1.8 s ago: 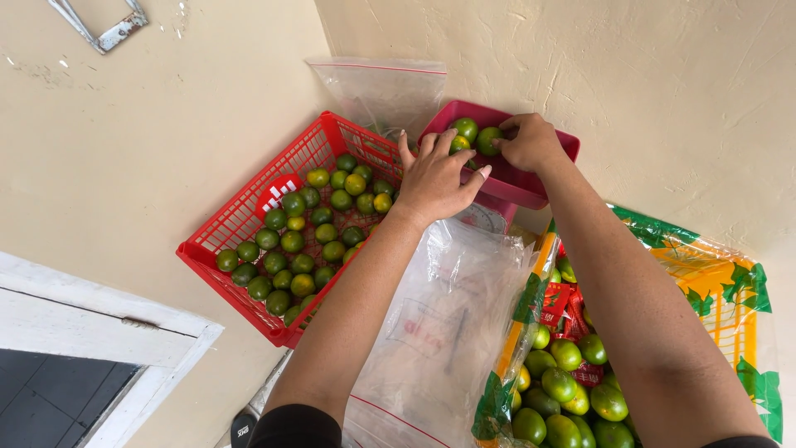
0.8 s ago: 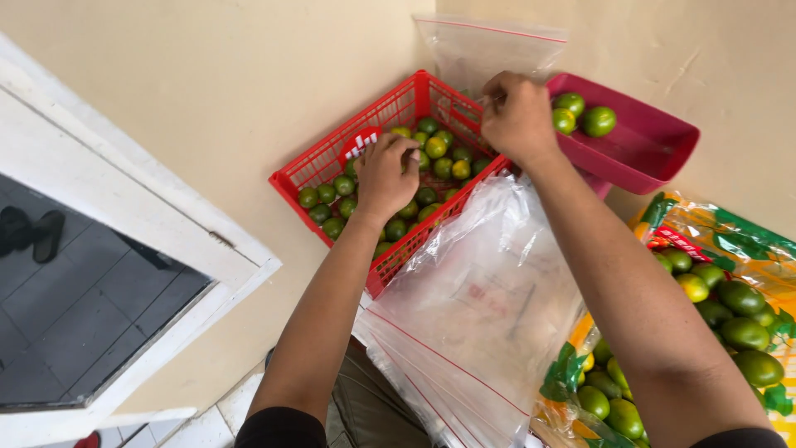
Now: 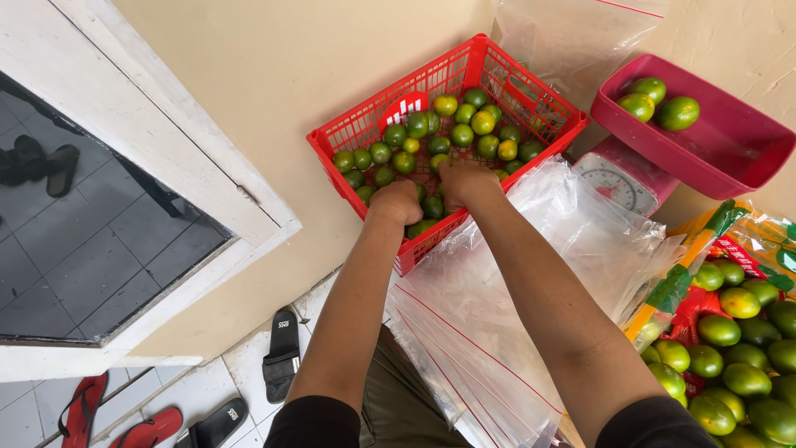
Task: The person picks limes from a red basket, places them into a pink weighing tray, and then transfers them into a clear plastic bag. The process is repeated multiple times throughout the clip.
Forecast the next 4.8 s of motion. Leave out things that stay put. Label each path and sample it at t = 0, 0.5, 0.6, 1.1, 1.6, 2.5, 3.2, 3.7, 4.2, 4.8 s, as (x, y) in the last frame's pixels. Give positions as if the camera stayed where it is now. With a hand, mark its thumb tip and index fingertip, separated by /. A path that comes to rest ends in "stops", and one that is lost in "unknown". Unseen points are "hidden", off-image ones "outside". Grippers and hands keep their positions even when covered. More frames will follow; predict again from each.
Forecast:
yellow-green lime: hidden hidden (436, 169) (453, 144) (448, 136) (452, 136) (455, 133) (450, 132) (456, 127) (456, 129)
left hand: (405, 209)/(411, 214) (412, 213)/(411, 207) (413, 213)/(411, 207) (408, 141)/(421, 131) (413, 139)/(413, 118) (410, 129)/(424, 113) (417, 130)/(415, 121) (429, 146)/(417, 110) (425, 144)/(422, 115) (422, 144)/(423, 117)
right hand: (458, 210)/(444, 175) (439, 202)/(439, 176) (429, 191)/(432, 162) (443, 145)/(443, 131) (442, 137)/(443, 116) (447, 123)/(435, 114) (441, 135)/(448, 112) (443, 139)/(454, 109) (454, 121)/(451, 106) (454, 125)/(453, 108)

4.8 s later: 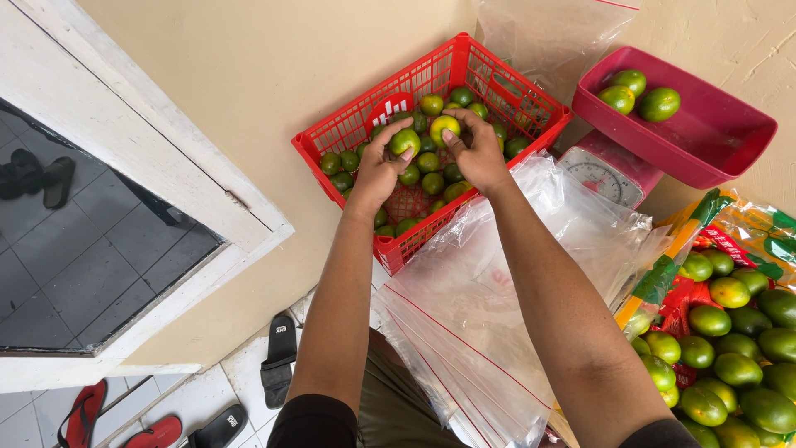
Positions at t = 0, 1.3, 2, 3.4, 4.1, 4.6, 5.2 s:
yellow-green lime: (445, 131) (425, 151) (417, 146) (423, 146) (457, 134) (663, 67) (636, 120)
green lime with yellowish patch: (404, 143) (420, 189) stops
left hand: (412, 147)/(411, 119) (421, 147)/(421, 139) (406, 143)/(416, 129) (416, 143)/(417, 128) (449, 142)/(446, 124) (633, 134)/(630, 86) (636, 160)/(626, 115)
right hand: (442, 127)/(441, 110) (427, 142)/(418, 129) (421, 149)/(421, 134) (428, 139)/(424, 140) (453, 130)/(454, 119) (666, 58)/(684, 60) (642, 111)/(647, 108)

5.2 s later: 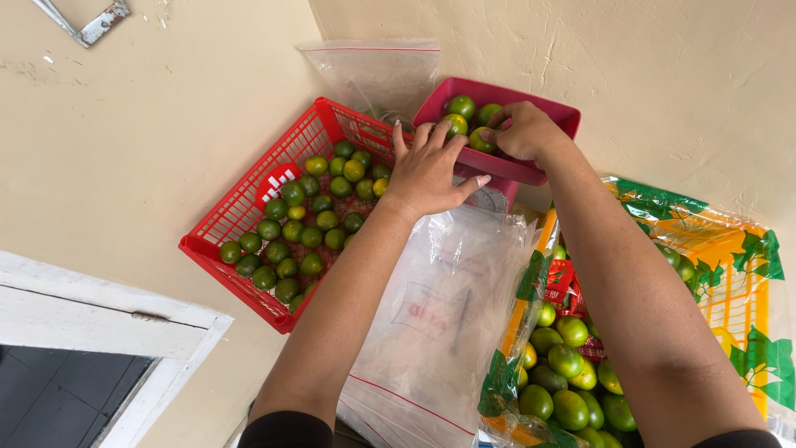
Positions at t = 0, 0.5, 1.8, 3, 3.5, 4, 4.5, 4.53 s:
yellow-green lime: (484, 139) (483, 137) (463, 151) stops
green lime with yellowish patch: (312, 264) (312, 264) (312, 264) (312, 268) (286, 226) (289, 224) (284, 214) (283, 215)
small green lime: hidden hidden hidden hidden (257, 227) (262, 222) (275, 218) (275, 218)
left hand: (483, 182)/(465, 143) (479, 187)/(465, 140) (298, 282)/(294, 257) (287, 272)/(279, 241) (266, 212)/(267, 218) (263, 217)/(259, 215) (269, 214)/(277, 203) (268, 214)/(277, 203)
right hand: (484, 132)/(491, 126) (503, 126)/(493, 123) (341, 259)/(333, 230) (327, 281)/(332, 258) (282, 219)/(305, 213) (299, 226)/(292, 211) (286, 209)/(289, 192) (286, 209)/(288, 192)

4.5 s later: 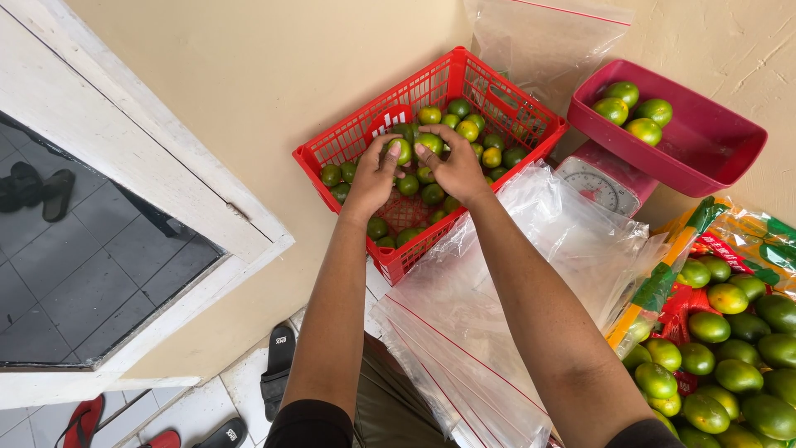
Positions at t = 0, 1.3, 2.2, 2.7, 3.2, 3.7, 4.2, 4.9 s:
left hand: (396, 144)/(402, 136) (403, 152)/(402, 132) (408, 154)/(405, 130) (401, 144)/(403, 129) (404, 154)/(406, 137) (414, 159)/(401, 136) stops
right hand: (415, 144)/(419, 129) (419, 140)/(422, 127) (417, 143)/(423, 127) (420, 143)/(427, 127) (424, 140)/(422, 126) (425, 136)/(423, 124) (426, 138)/(429, 126) (427, 136)/(429, 116)

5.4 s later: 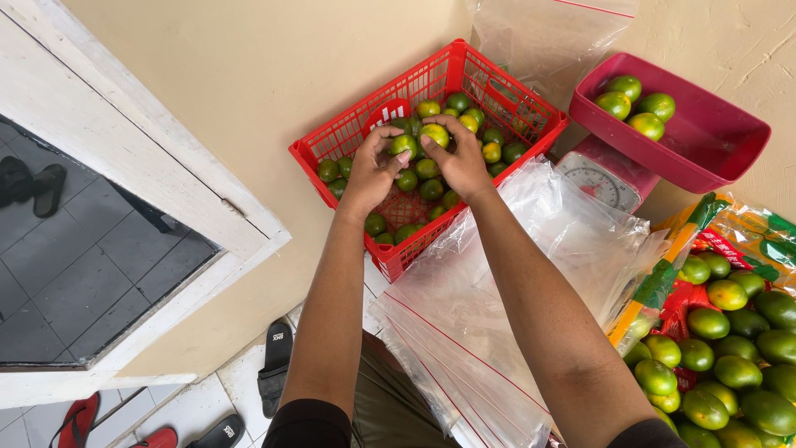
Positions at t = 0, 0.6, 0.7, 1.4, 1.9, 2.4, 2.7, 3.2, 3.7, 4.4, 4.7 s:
left hand: (408, 152)/(402, 132) (405, 150)/(407, 128) (404, 150)/(406, 129) (396, 143)/(398, 130) (401, 146)/(404, 129) (402, 144)/(399, 131) (398, 140)/(406, 126) (409, 152)/(397, 129) (402, 150)/(393, 126) (397, 145)/(400, 128) (393, 142)/(406, 128)

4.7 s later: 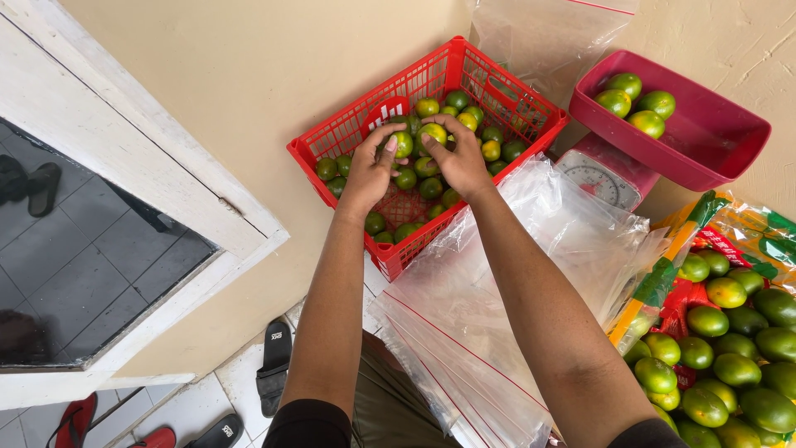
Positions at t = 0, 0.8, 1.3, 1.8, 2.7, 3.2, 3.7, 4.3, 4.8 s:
green lime with yellowish patch: (432, 137) (429, 138) (429, 139) (429, 136) (428, 139) (420, 147) (420, 145) (526, 116) (690, 75)
left hand: (392, 141)/(405, 126) (397, 143)/(403, 128) (396, 147)/(402, 128) (399, 144)/(402, 133) (420, 172)/(406, 134) (421, 163)/(417, 133) (420, 158)/(411, 132) (523, 145)/(513, 100) (644, 131)/(651, 101)
right hand: (426, 131)/(420, 119) (421, 137)/(422, 122) (420, 139)/(421, 123) (420, 135)/(423, 118) (423, 129)/(419, 118) (414, 144)/(417, 134) (416, 143)/(420, 130) (518, 110)/(529, 106) (684, 74)/(706, 63)

